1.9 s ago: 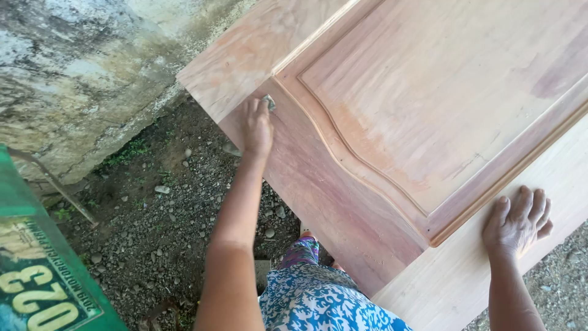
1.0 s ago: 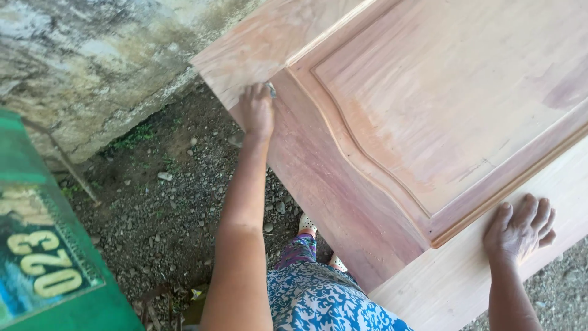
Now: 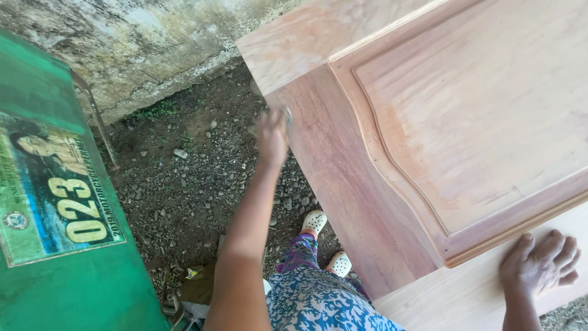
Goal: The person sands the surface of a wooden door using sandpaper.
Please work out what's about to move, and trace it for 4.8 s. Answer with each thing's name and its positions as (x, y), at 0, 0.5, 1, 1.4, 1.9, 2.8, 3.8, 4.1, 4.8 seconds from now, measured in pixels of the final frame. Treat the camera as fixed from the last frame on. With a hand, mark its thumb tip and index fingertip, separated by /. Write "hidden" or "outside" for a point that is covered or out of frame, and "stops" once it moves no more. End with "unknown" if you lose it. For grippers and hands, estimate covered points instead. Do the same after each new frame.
folded grey sandpaper: (287, 116) (277, 98) (313, 167) (293, 110) (317, 150) (373, 190) (329, 82) (322, 68) (396, 216)
left hand: (282, 116)/(287, 108) (267, 97)/(276, 93) (306, 173)/(314, 160) (286, 117)/(292, 106) (316, 151)/(318, 147) (364, 192)/(369, 187) (319, 84)/(325, 77) (317, 69)/(322, 64) (384, 213)/(394, 203)
right hand: (526, 234)/(557, 236) (529, 233)/(555, 237) (530, 239)/(555, 242) (529, 236)/(555, 239) (529, 233)/(555, 235) (529, 236)/(558, 236) (536, 242)/(564, 240) (537, 243)/(567, 239) (535, 235)/(566, 231)

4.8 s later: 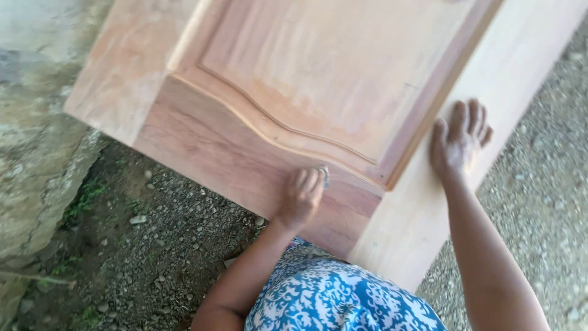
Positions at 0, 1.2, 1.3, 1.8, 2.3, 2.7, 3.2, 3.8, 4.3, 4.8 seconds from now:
folded grey sandpaper: (323, 176) (381, 193) (380, 194) (374, 196) (347, 206) (285, 191) (246, 178) (245, 170) (135, 125) (154, 135)
left hand: (313, 179)/(315, 166) (373, 198)/(374, 189) (370, 197)/(373, 185) (365, 206)/(368, 194) (344, 212)/(343, 200) (288, 200)/(283, 188) (247, 187)/(247, 176) (247, 177)/(241, 168) (140, 129)/(136, 122) (152, 137)/(156, 135)
right hand: (440, 122)/(463, 104) (445, 120)/(472, 99) (445, 120)/(471, 99) (445, 121)/(469, 100) (438, 124)/(467, 109) (443, 128)/(472, 115) (436, 128)/(465, 114) (443, 125)/(473, 115) (428, 121)/(454, 110) (437, 123)/(457, 111)

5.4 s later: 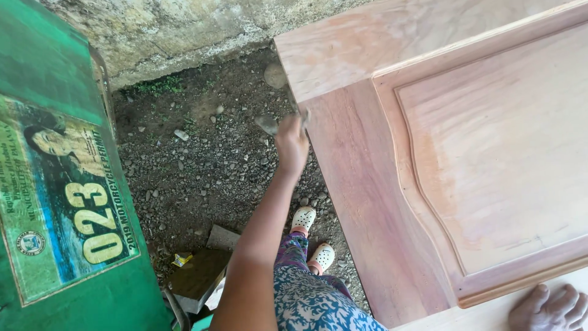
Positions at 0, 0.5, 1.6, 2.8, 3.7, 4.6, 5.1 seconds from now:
folded grey sandpaper: (305, 117) (313, 141) (328, 168) (381, 180) (431, 292) (437, 289) (421, 296)
left hand: (299, 119)/(305, 117) (301, 142)/(312, 139) (326, 168)/(326, 162) (373, 184)/(381, 174) (421, 294)/(428, 290) (426, 297)/(435, 294) (408, 296)/(405, 293)
right hand: (540, 291)/(564, 294) (536, 290)/(559, 293) (543, 286)/(571, 292) (542, 291)/(571, 294) (537, 291)/(572, 294) (525, 282)/(558, 284) (524, 277)/(556, 281)

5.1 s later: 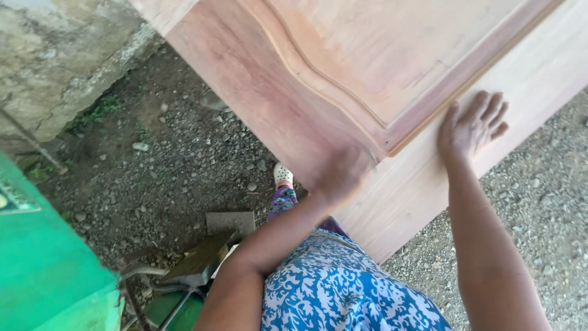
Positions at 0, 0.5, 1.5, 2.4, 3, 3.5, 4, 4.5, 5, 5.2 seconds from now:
folded grey sandpaper: (371, 160) (288, 122) (293, 144) (419, 151) (410, 192) (395, 177) (365, 157) (360, 111) (323, 112) (346, 125)
left hand: (360, 165)/(357, 163) (287, 129)/(285, 121) (290, 152)/(292, 141) (412, 144)/(417, 146) (406, 182)/(406, 184) (393, 163)/(395, 172) (354, 142)/(362, 156) (354, 104)/(359, 110) (316, 102)/(320, 110) (336, 118)/(345, 121)
right hand: (456, 98)/(490, 89) (455, 102)/(489, 96) (447, 104)/(480, 96) (481, 126)/(505, 117) (478, 128)/(497, 117) (474, 127)/(495, 118) (469, 127)/(492, 117) (464, 123)/(488, 113) stops

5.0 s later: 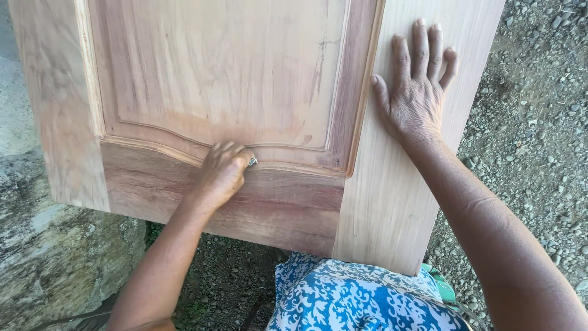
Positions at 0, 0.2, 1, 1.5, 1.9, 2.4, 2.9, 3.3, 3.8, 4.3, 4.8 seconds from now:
folded grey sandpaper: (252, 161) (275, 160) (345, 170) (247, 153) (263, 153) (263, 155) (277, 154) (299, 163) (321, 166) (327, 164) (316, 161)
left hand: (238, 160)/(249, 161) (261, 163)/(272, 158) (334, 167)/(335, 168) (239, 152)/(248, 157) (256, 145)/(257, 147) (263, 150)/(262, 151) (267, 152)/(271, 150) (297, 156)/(294, 152) (308, 156)/(312, 155) (315, 153)/(322, 152) (309, 153)/(310, 157)
right hand: (377, 78)/(402, 38) (377, 78)/(403, 37) (377, 79)/(403, 40) (374, 80)/(400, 40) (374, 80)/(399, 38) (373, 82)/(401, 41) (372, 81)/(399, 41) (373, 78)/(399, 39) (373, 79)/(399, 40) (383, 80)/(407, 40) (436, 192)/(431, 178)

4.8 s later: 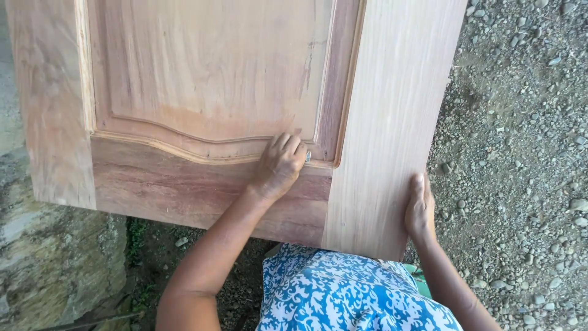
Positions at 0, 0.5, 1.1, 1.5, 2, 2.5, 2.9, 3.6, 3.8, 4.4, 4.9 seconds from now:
folded grey sandpaper: (307, 156) (335, 162) (334, 161) (334, 156) (337, 151) (330, 148) (286, 161) (288, 154) (334, 158) stops
left hand: (300, 149)/(301, 153) (323, 150)/(322, 160) (325, 145)/(323, 154) (327, 140)/(324, 151) (328, 142)/(326, 152) (320, 140)/(321, 147) (277, 153)/(280, 154) (274, 153)/(283, 157) (322, 154)/(327, 159) (312, 151)/(314, 158) (314, 149)/(322, 152)
right hand: (421, 176)/(416, 168) (410, 189)/(424, 175) (404, 185)/(434, 166) (403, 183)/(433, 164) (404, 185)/(434, 161) (404, 184)/(435, 161) stops

